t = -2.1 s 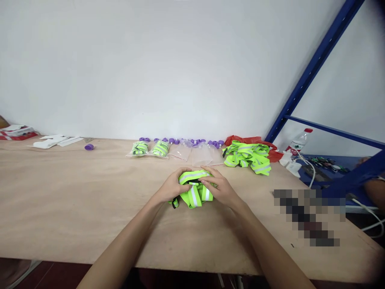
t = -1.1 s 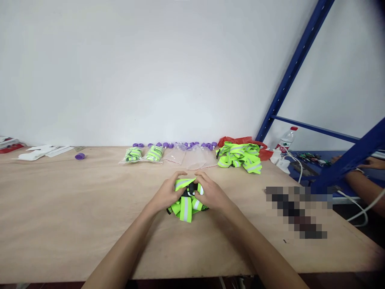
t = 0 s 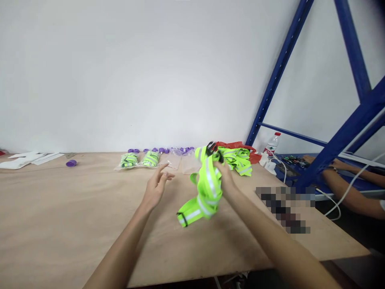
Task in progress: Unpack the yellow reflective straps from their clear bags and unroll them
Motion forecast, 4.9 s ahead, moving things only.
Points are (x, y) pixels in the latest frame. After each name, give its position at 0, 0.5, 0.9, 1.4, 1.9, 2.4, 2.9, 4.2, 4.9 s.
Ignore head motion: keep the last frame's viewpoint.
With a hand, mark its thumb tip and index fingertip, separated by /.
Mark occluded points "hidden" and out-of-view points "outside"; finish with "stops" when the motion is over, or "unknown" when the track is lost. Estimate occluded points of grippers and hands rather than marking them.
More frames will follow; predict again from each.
yellow reflective strap: (206, 185) (228, 150) (229, 156) stops
yellow reflective strap: (151, 159) (151, 159) (154, 157) (158, 184) (184, 210) (193, 201) (192, 191) (193, 182) (194, 181)
clear plastic bag: (150, 161) (150, 161) (154, 158) (157, 184) (188, 209) (199, 198) (198, 190) (166, 176) (169, 158)
left hand: (167, 172)/(168, 164) (150, 172)/(154, 164) (145, 165)/(147, 168) (154, 175)/(149, 181) (198, 190)/(192, 196) (197, 189)/(193, 194) (187, 185)/(182, 180) (153, 165)/(151, 171) (170, 162)/(169, 163)
right hand: (210, 159)/(210, 153) (232, 139)/(237, 131) (243, 174)/(240, 168) (209, 209)/(211, 217) (194, 185)/(193, 191) (197, 187)/(196, 191) (196, 189)/(199, 189) (202, 179)/(196, 179) (205, 177)/(199, 177)

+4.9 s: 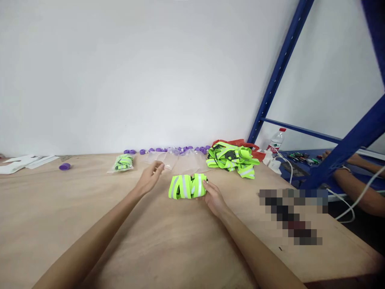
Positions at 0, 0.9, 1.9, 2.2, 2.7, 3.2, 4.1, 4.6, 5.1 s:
yellow reflective strap: (188, 186) (187, 191) (179, 196) (183, 208) (181, 208) (178, 204) (183, 213) (175, 226) (234, 137)
left hand: (165, 164)/(165, 165) (169, 183)/(174, 179) (172, 183)/(177, 185) (185, 188)/(189, 184) (178, 184)/(181, 194) (173, 179)/(178, 184) (184, 187)/(175, 202) unknown
right hand: (202, 180)/(196, 180) (201, 186)/(200, 176) (202, 182)/(203, 176) (189, 188)/(196, 171) (200, 194)/(195, 177) (194, 199)/(183, 193) (193, 199)/(187, 191) (171, 240)/(183, 182) (233, 131)/(241, 116)

